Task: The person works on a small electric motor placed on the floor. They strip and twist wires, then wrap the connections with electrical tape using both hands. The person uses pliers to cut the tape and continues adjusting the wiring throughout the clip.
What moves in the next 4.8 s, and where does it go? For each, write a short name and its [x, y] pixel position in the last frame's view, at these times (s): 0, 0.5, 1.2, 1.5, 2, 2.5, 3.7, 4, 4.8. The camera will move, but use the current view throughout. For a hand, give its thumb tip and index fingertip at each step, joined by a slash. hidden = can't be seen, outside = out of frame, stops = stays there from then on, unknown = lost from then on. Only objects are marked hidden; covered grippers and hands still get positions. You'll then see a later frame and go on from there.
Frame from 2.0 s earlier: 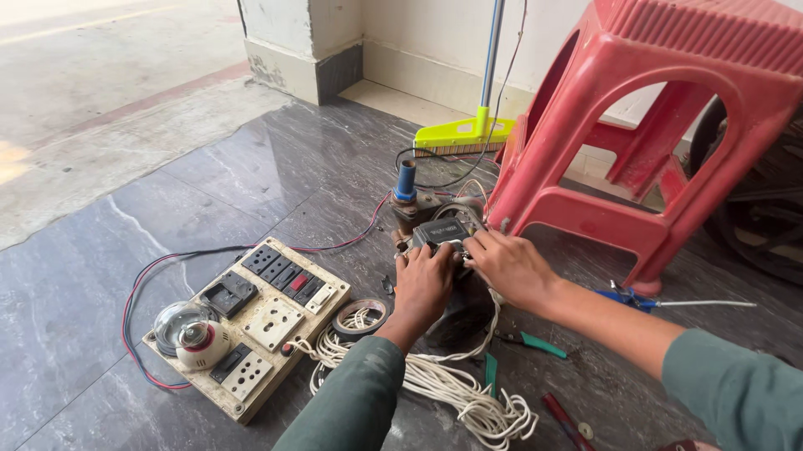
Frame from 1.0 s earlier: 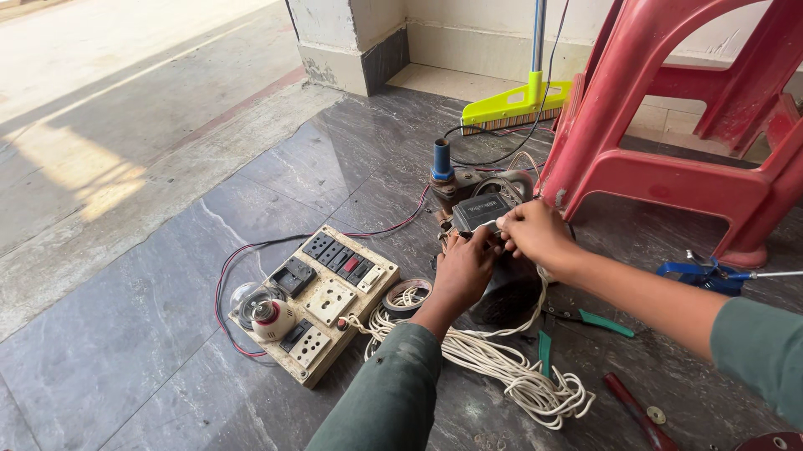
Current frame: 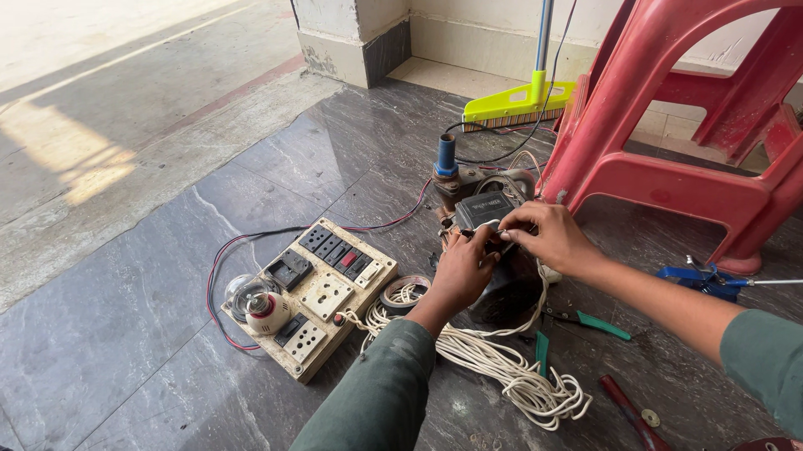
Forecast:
small electric pump motor: [486, 213] [486, 213] [486, 213] [486, 213] [486, 213] [486, 213] [486, 213] [486, 213] [484, 242]
left hand: [497, 256]/[493, 239] [497, 258]/[494, 239] [494, 232]/[492, 233] [493, 236]/[488, 234] [489, 239]/[490, 236] [489, 241]/[491, 226] [490, 230]/[478, 227] [459, 228]/[448, 230] [465, 234]/[461, 229]
right hand: [507, 233]/[502, 224] [500, 227]/[494, 226] [504, 232]/[497, 224] [503, 234]/[497, 228] [500, 232]/[505, 228] [507, 230]/[511, 226] [511, 238]/[503, 229] [485, 233]/[477, 216] [488, 237]/[500, 246]

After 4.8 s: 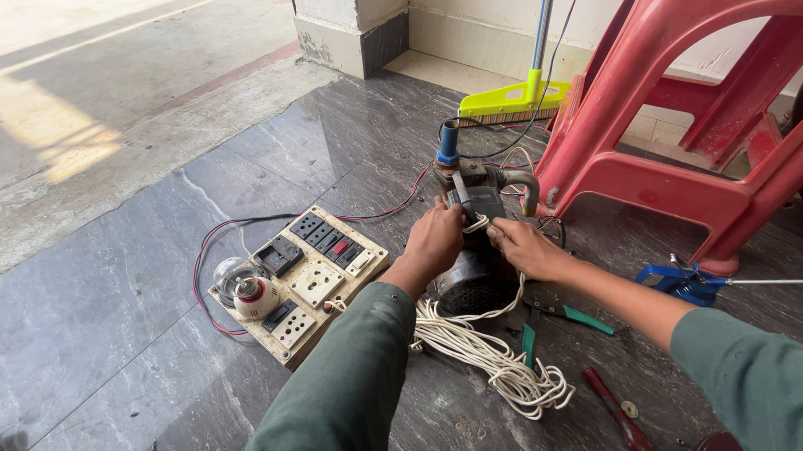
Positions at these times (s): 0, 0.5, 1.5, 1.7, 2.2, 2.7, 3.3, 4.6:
small electric pump motor: [477, 232] [484, 220] [473, 213] [477, 214] [478, 225] [501, 237] stops
coiled white power cable: [477, 348] [491, 348] [515, 342] [520, 342] [513, 350] [510, 350] [511, 347] [518, 348]
left hand: [458, 224]/[455, 219] [463, 237]/[463, 242] [503, 232]/[498, 245] [511, 238]/[506, 253] [500, 232]/[509, 262] [482, 265]/[497, 250] [510, 236]/[513, 241] [519, 230]/[524, 230]
right hand: [482, 226]/[493, 236] [501, 230]/[496, 212] [531, 224]/[529, 216] [535, 225]/[536, 219] [535, 250]/[535, 239] [493, 268]/[490, 248] [528, 238]/[523, 228] [535, 225]/[527, 222]

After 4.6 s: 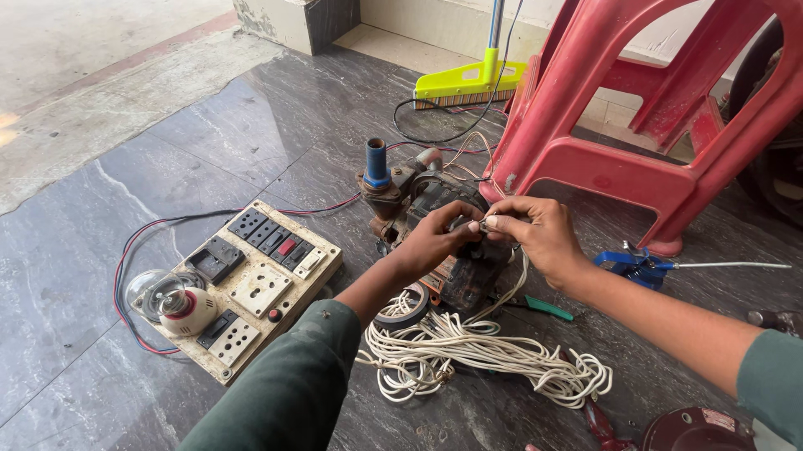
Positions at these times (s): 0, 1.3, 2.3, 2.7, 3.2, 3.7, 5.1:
left hand: [477, 224]/[481, 223] [480, 216]/[481, 217] [439, 210]/[447, 214] [440, 201]/[442, 211] [460, 227]/[458, 203] [454, 227]/[464, 206] [458, 222]/[470, 209]
right hand: [492, 219]/[484, 216] [489, 219]/[485, 204] [477, 235]/[486, 223] [478, 233]/[488, 223] [491, 216]/[489, 201] [502, 207]/[495, 207] [514, 214]/[508, 209]

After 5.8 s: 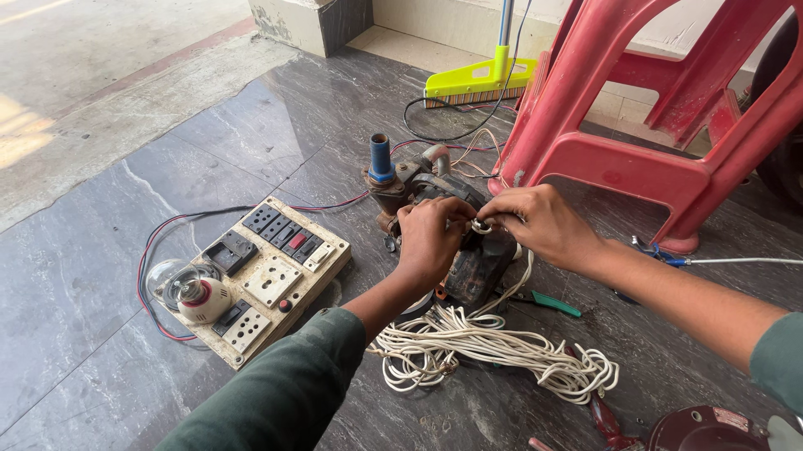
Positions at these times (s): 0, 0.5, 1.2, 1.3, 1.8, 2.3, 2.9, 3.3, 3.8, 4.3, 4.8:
left hand: [462, 224]/[470, 217] [476, 225]/[480, 215] [467, 211]/[466, 204] [462, 208]/[459, 202] [466, 211]/[466, 205] [471, 217]/[474, 211] [473, 221]/[469, 215] [474, 227]/[469, 220] [471, 233]/[469, 220] [486, 236]/[485, 230] [483, 230]/[484, 222]
right hand: [497, 219]/[481, 211] [501, 207]/[491, 202] [496, 206]/[495, 195] [501, 202]/[498, 197] [482, 225]/[484, 219] [485, 223]/[486, 215] [478, 225]/[477, 210] [479, 233]/[492, 222] [488, 236]/[493, 230] [494, 232]/[501, 250] [516, 243]/[510, 236]

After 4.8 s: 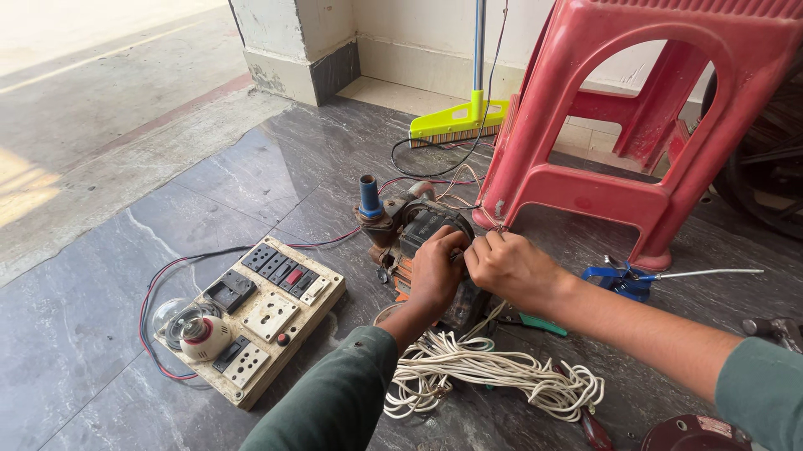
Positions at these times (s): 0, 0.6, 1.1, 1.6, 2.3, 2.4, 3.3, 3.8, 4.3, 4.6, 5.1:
right hand: [494, 265]/[488, 259] [480, 246]/[474, 246] [475, 252]/[475, 252] [484, 253]/[475, 239] [478, 250]/[480, 249] [476, 251]/[477, 252] [457, 234]/[459, 247] [482, 253]/[458, 243] [471, 251]/[481, 246] [465, 227]/[466, 252] [483, 255]/[474, 245]

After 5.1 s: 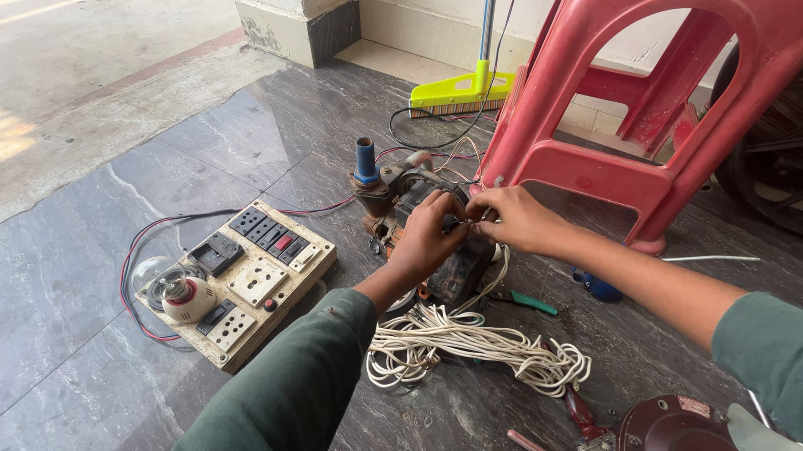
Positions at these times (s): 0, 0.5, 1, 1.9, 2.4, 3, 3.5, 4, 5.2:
black electrical tape roll: [401, 301] [401, 301] [401, 301] [401, 301] [384, 306] [483, 277] [497, 243] [511, 225] [506, 242]
left hand: [467, 228]/[459, 215] [460, 230]/[458, 224] [458, 231]/[451, 235] [403, 187]/[392, 195] [417, 209]/[408, 213] [443, 233]/[452, 226] [454, 233]/[464, 222] [466, 227]/[470, 219] [463, 227]/[460, 222]
right hand: [480, 228]/[472, 218] [474, 226]/[467, 216] [463, 230]/[455, 242] [430, 309]/[418, 294] [410, 345]/[415, 328] [511, 311]/[513, 277] [519, 249]/[518, 239] [545, 237]/[541, 226] [511, 226]/[497, 218]

